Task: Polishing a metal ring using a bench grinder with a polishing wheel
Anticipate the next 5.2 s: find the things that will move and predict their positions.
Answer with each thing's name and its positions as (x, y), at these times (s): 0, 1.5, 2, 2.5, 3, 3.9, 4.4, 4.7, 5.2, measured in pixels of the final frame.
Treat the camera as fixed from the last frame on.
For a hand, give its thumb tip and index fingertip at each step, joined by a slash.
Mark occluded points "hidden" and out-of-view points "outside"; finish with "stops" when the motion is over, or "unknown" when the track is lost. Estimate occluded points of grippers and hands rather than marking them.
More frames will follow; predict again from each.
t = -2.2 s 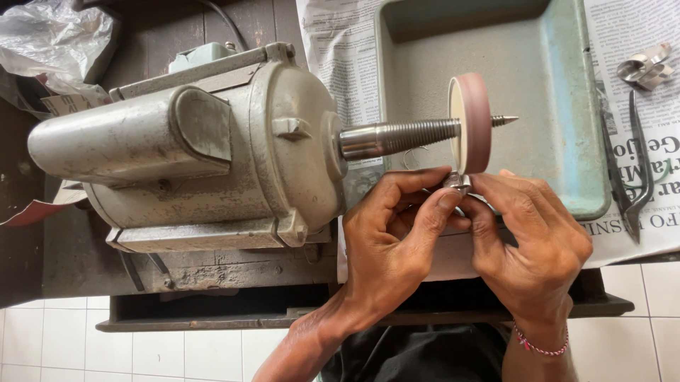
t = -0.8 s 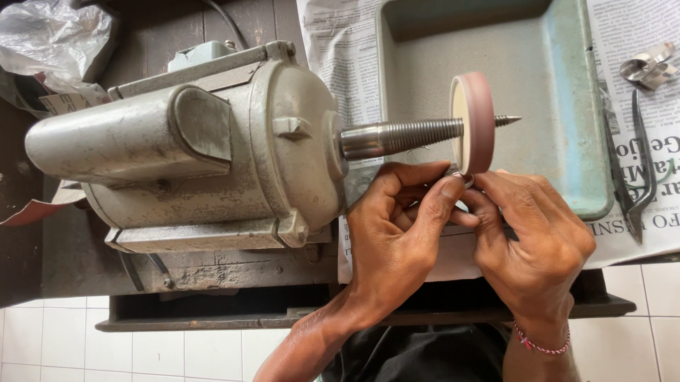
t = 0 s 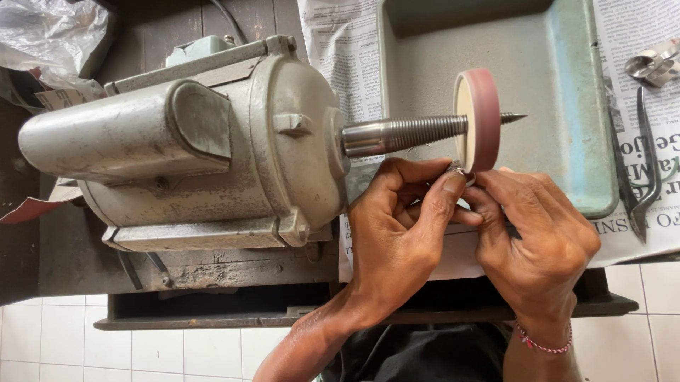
silver metal ring: (460, 173) (459, 184) (460, 172) (461, 176) (462, 196) (461, 189) (459, 176) (458, 172) (456, 172)
left hand: (457, 181)/(452, 169) (453, 199)/(444, 181) (457, 186)/(449, 166) (455, 188)/(448, 168) (455, 213)/(452, 182) (462, 209)/(455, 177) (457, 194)/(452, 164) (457, 190)/(451, 160) (453, 187)/(450, 160)
right hand: (484, 181)/(472, 179) (487, 191)/(478, 178) (479, 177)/(477, 173) (477, 182)/(479, 175) (483, 193)/(478, 191) (474, 198)/(474, 195) (481, 185)/(472, 185) (481, 182)/(470, 181) (481, 179)/(467, 179)

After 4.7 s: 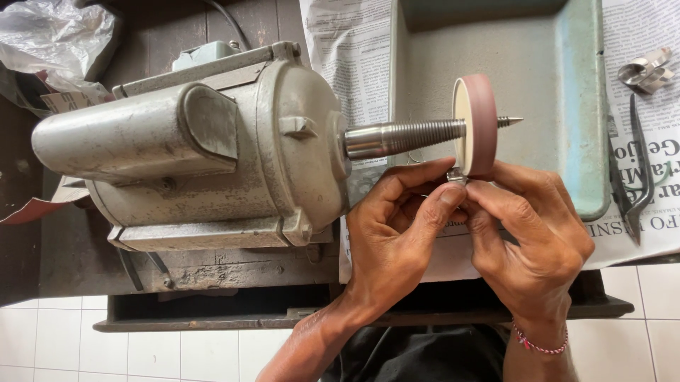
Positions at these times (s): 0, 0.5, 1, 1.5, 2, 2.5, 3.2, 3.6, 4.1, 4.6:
silver metal ring: (456, 175) (453, 175) (454, 174) (452, 190) (454, 191) (457, 180) (457, 177) (454, 172) (454, 188) (458, 186)
left hand: (454, 193)/(449, 164) (450, 189)/(448, 164) (450, 186)/(450, 163) (445, 206)/(443, 181) (454, 207)/(444, 179) (456, 198)/(446, 170) (456, 194)/(445, 170) (453, 190)/(442, 167) (452, 197)/(442, 171) (459, 204)/(445, 175)
right hand: (478, 185)/(467, 184) (478, 182)/(465, 182) (474, 181)/(463, 181) (468, 197)/(464, 197) (469, 195)/(468, 197) (472, 186)/(469, 188) (476, 182)/(468, 184) (478, 183)/(467, 183) (468, 186)/(465, 190) (471, 188)/(469, 192)

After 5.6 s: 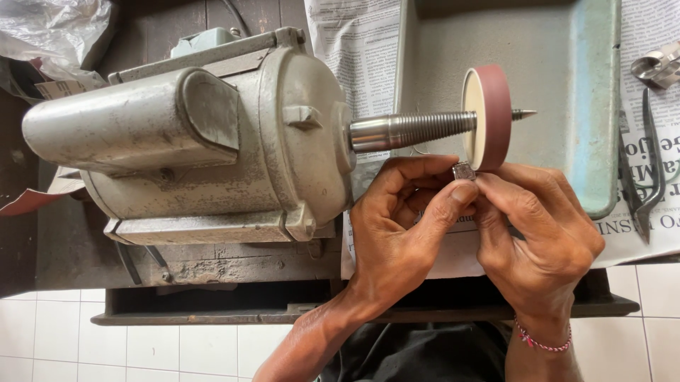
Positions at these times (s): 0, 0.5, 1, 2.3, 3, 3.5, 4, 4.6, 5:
silver metal ring: (463, 172) (462, 169) (459, 185) (465, 176) (464, 172) (462, 169) (461, 181) (464, 187) (464, 188)
left hand: (465, 190)/(451, 164) (463, 185)/(453, 164) (457, 200)/(449, 176) (466, 194)/(450, 167) (465, 189)/(452, 169) (464, 184)/(453, 170) (460, 198)/(447, 178) (462, 204)/(448, 178) (463, 205)/(452, 175)
right hand: (485, 176)/(476, 178) (487, 176)/(473, 176) (472, 189)/(472, 186) (488, 178)/(477, 182) (488, 177)/(477, 176) (492, 175)/(477, 173) (480, 185)/(476, 187) (477, 189)/(475, 192) (475, 194)/(475, 189)

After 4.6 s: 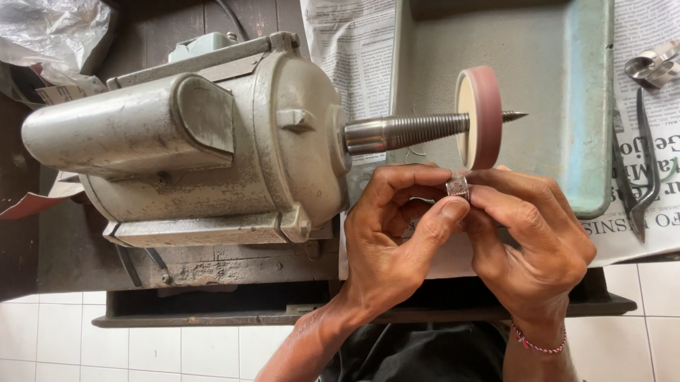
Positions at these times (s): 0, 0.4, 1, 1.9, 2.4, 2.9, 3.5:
silver metal ring: (458, 188) (457, 189) (460, 180) (457, 173) (455, 169) (454, 186) (455, 184)
left hand: (456, 205)/(441, 180) (456, 206)/(445, 176) (460, 197)/(447, 169) (457, 191)/(447, 165) (458, 184)/(448, 167) (450, 203)/(442, 176) (452, 199)/(444, 173)
right hand: (471, 190)/(469, 192) (468, 195)/(469, 190) (474, 180)/(471, 184) (481, 174)/(470, 179) (484, 174)/(471, 175) (472, 186)/(465, 186) (472, 183)/(467, 185)

